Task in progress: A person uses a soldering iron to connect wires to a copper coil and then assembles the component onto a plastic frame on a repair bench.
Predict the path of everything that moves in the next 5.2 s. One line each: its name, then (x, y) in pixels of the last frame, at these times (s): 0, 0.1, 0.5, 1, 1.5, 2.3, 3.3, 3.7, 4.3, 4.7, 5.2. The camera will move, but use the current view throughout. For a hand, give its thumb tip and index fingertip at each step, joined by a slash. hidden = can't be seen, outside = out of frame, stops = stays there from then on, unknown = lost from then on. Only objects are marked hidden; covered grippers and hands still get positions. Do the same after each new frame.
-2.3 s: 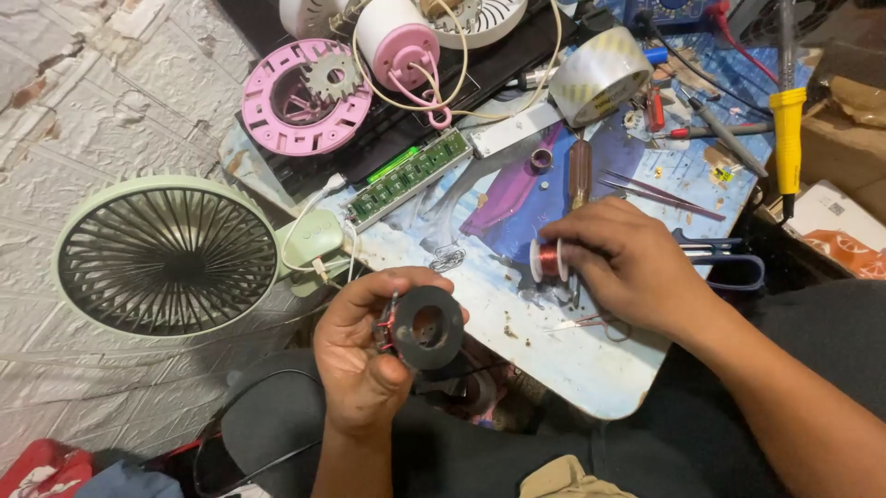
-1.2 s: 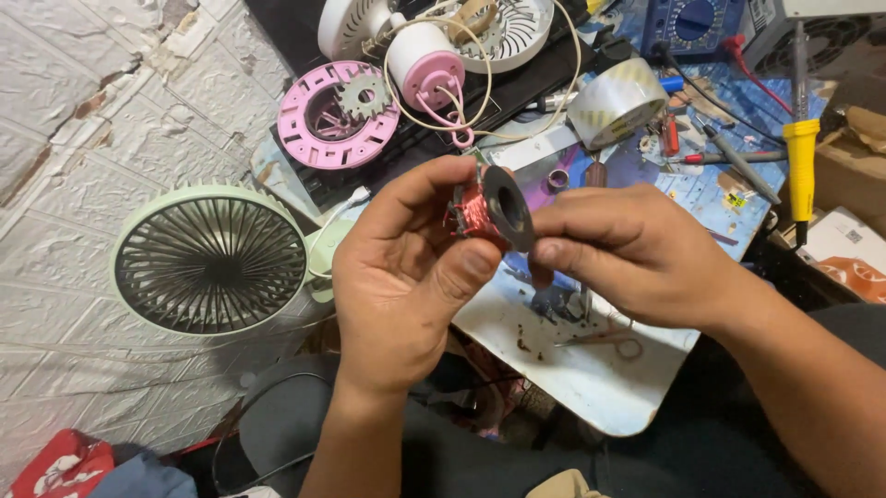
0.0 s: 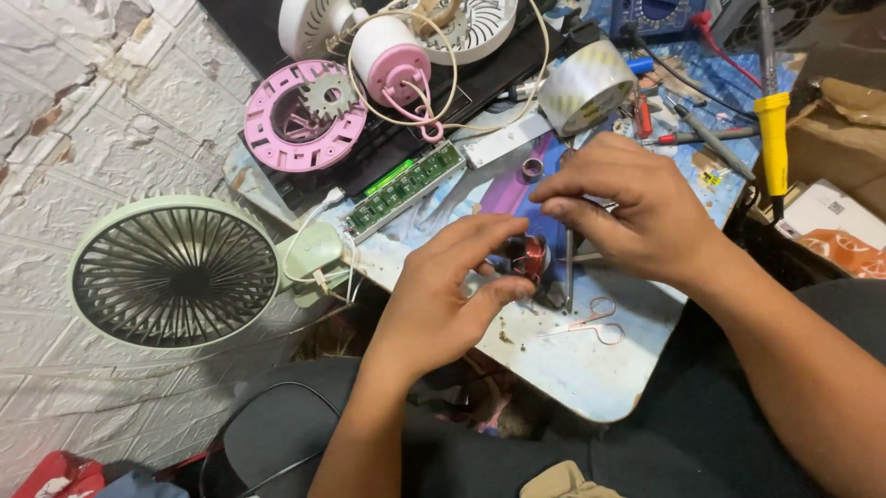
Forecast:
black bobbin with copper coil: (527, 256) (529, 259) (474, 221) (447, 194) (515, 250) (482, 261) (476, 322) (502, 327) (503, 331) (506, 346) (465, 324)
white spool of copper wire: (501, 245) (501, 245) (501, 245) hidden hidden (519, 243) (527, 237) (530, 224) (528, 228) (528, 229) (506, 253)
left hand: (529, 282)/(529, 226) (530, 284)/(533, 228) (470, 257)/(454, 190) (463, 215)/(423, 172) (519, 270)/(516, 216) (447, 273)/(488, 217) (442, 334)/(494, 279) (476, 340)/(520, 291) (481, 341)/(523, 301) (481, 364)/(529, 316) (434, 342)/(481, 283)
right hand: (543, 206)/(535, 199) (542, 204)/(531, 204) (524, 238)/(510, 230) (518, 265)/(502, 255) (533, 234)/(520, 226) (540, 273)/(501, 213) (529, 275)/(520, 215) (530, 269)/(537, 208) (536, 273)/(545, 206) (527, 269)/(530, 215) (531, 275)/(498, 222)

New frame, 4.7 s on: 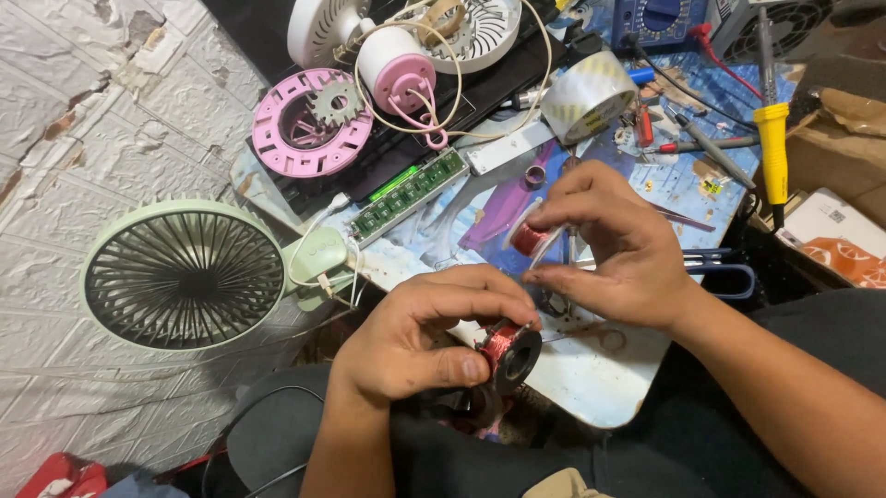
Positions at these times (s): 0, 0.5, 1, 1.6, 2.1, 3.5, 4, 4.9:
black bobbin with copper coil: (509, 351) (470, 329) (428, 242) (459, 269) (426, 225) (535, 273) (544, 289) (437, 208)
white spool of copper wire: (533, 237) (514, 258) (529, 253) (540, 207) (524, 245) (578, 239) (568, 189) (508, 291)
left hand: (486, 368)/(533, 322) (439, 346)/(486, 288) (391, 251)/(422, 202) (439, 295)/(461, 231) (423, 256)/(413, 194) (537, 295)/(541, 255) (542, 319)/(542, 249) (448, 233)/(421, 181)
right hand: (530, 275)/(534, 222) (535, 282)/(501, 229) (542, 264)/(513, 234) (548, 226)/(529, 184) (549, 258)/(514, 222) (576, 248)/(567, 212) (557, 209)/(557, 167) (527, 293)/(498, 286)

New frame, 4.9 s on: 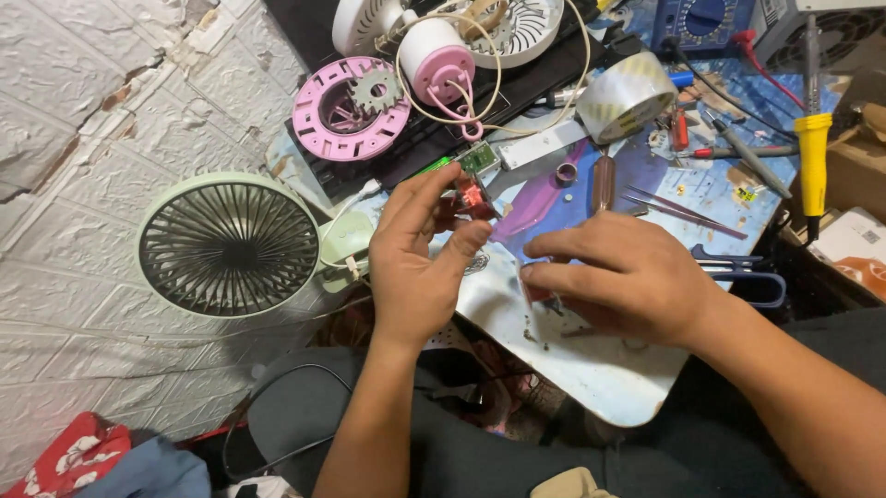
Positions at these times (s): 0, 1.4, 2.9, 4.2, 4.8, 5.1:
black bobbin with copper coil: (472, 196) (506, 226) (566, 257) (512, 215) (535, 238) (544, 252)
white spool of copper wire: (537, 282) (543, 241) (576, 206) (540, 277) (573, 236) (583, 225)
left hand: (482, 221)/(458, 169) (500, 259)/(494, 190) (560, 282)/(545, 207) (513, 227)/(495, 183) (541, 256)/(533, 203) (548, 270)/(548, 217)
right hand: (556, 286)/(528, 277) (557, 246)/(542, 215) (586, 205)/(578, 180) (551, 277)/(526, 289) (585, 223)/(570, 221) (602, 208)/(578, 209)

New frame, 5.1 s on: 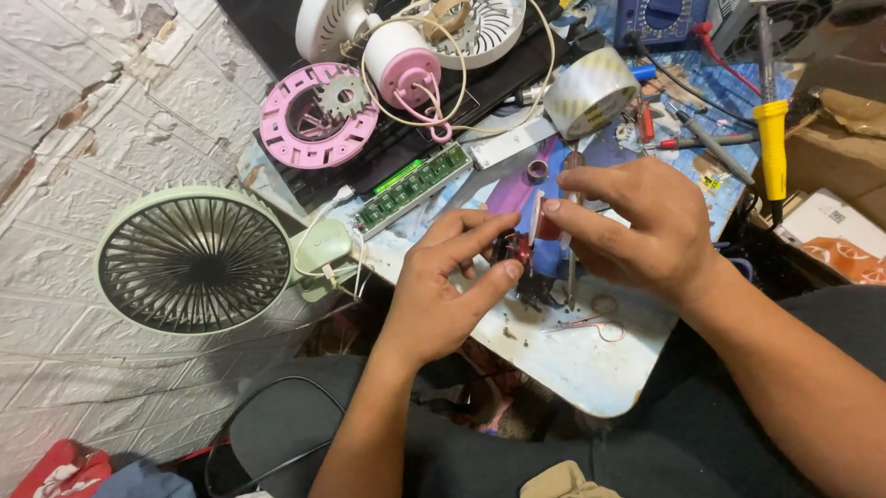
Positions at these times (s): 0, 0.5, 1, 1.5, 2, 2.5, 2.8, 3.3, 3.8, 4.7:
black bobbin with copper coil: (514, 250) (513, 255) (515, 253) (523, 262) (472, 234) (481, 223) (505, 239) (532, 262) (528, 258) (526, 266)
white spool of copper wire: (550, 221) (542, 222) (548, 205) (551, 192) (513, 244) (526, 276) (550, 249) (568, 207) (556, 199) (543, 199)
left hand: (519, 268)/(516, 215) (515, 270)/(512, 219) (518, 271)/(513, 218) (527, 286)/(523, 228) (473, 252)/(460, 194) (495, 248)/(460, 187) (517, 260)/(493, 200) (540, 288)/(523, 220) (536, 281)/(521, 219) (531, 296)/(522, 225)
right hand: (567, 203)/(542, 206) (545, 223)/(532, 190) (550, 218)/(555, 189) (563, 200)/(545, 190) (536, 261)/(508, 256) (546, 280)/(519, 293) (575, 279)/(541, 271) (570, 229)/(551, 225) (568, 217)/(544, 218) (550, 215)/(554, 190)

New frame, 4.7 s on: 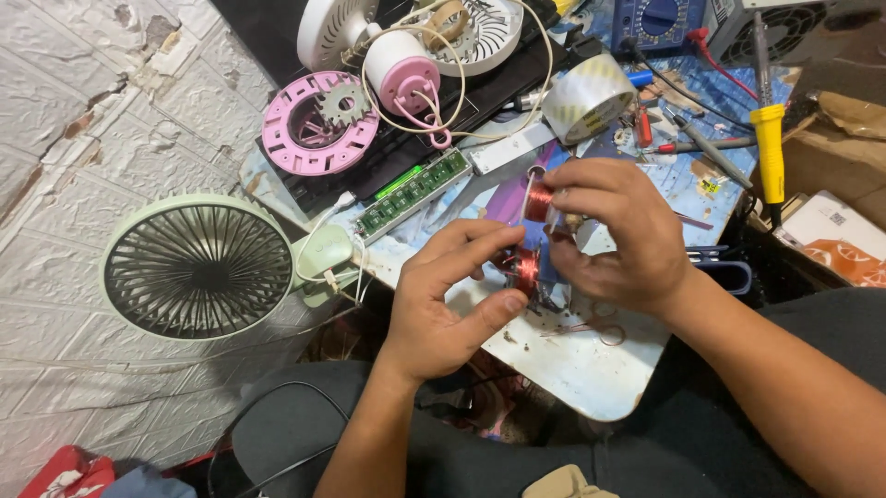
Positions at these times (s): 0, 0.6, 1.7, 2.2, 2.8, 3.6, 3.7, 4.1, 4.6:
black bobbin with copper coil: (523, 270) (464, 222) (530, 260) (519, 247) (496, 238) (502, 258) (502, 259) (509, 258) (499, 256)
white spool of copper wire: (540, 203) (503, 284) (552, 203) (550, 204) (535, 205) (543, 246) (541, 244) (553, 241) (556, 244)
left hand: (528, 300)/(519, 230) (476, 246)/(441, 192) (533, 289)/(512, 218) (522, 270)/(507, 236) (504, 256)/(489, 223) (503, 281)/(516, 229) (510, 274)/(517, 226) (516, 277)/(511, 241) (521, 276)/(514, 234)
right hand: (547, 220)/(550, 194) (519, 299)/(516, 308) (562, 222)/(551, 224) (549, 223)/(537, 220) (547, 220)/(519, 221) (537, 249)/(516, 225) (538, 250)/(513, 228) (554, 249)/(526, 202) (555, 251)/(521, 209)

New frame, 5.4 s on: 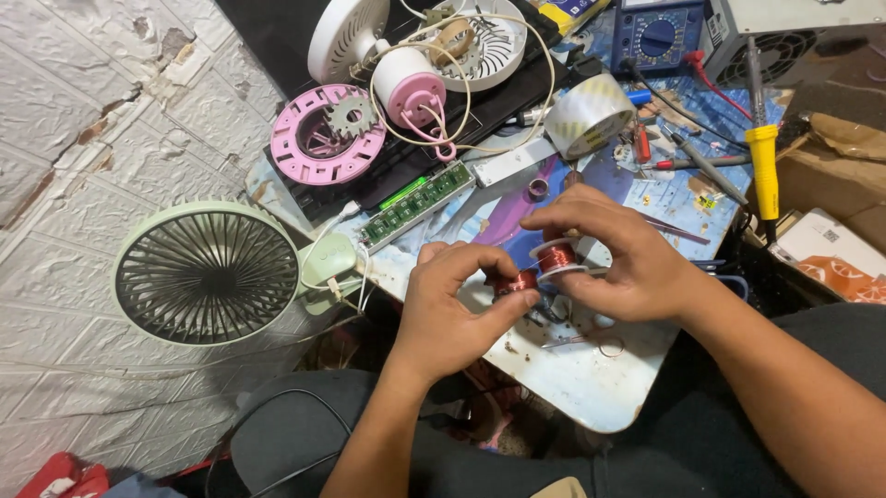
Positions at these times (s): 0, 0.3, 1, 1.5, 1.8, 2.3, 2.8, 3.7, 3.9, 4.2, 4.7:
black bobbin with copper coil: (515, 285) (516, 272) (513, 264) (516, 277) (503, 280) (489, 254) (497, 257) (495, 264) (497, 263) (496, 259) (511, 260)
white spool of copper wire: (556, 259) (572, 252) (588, 243) (596, 240) (599, 239) (602, 229) (605, 223) (604, 230) stops
left hand: (535, 295)/(512, 280) (525, 288)/(507, 252) (514, 276)/(515, 232) (508, 291)/(527, 244) (499, 291)/(514, 264) (490, 264)/(503, 242) (514, 274)/(501, 248) (493, 270)/(509, 237) (511, 276)/(513, 239) (505, 273)/(507, 241) (500, 278)/(498, 253)
right hand: (553, 269)/(521, 222) (555, 274)/(531, 221) (564, 269)/(556, 230) (571, 268)/(563, 214) (572, 267)/(564, 212) (581, 259)/(578, 207) (582, 256)/(580, 204) (596, 261)/(584, 215) (597, 259)/(585, 213) (597, 264)/(586, 217) (591, 267)/(581, 218)

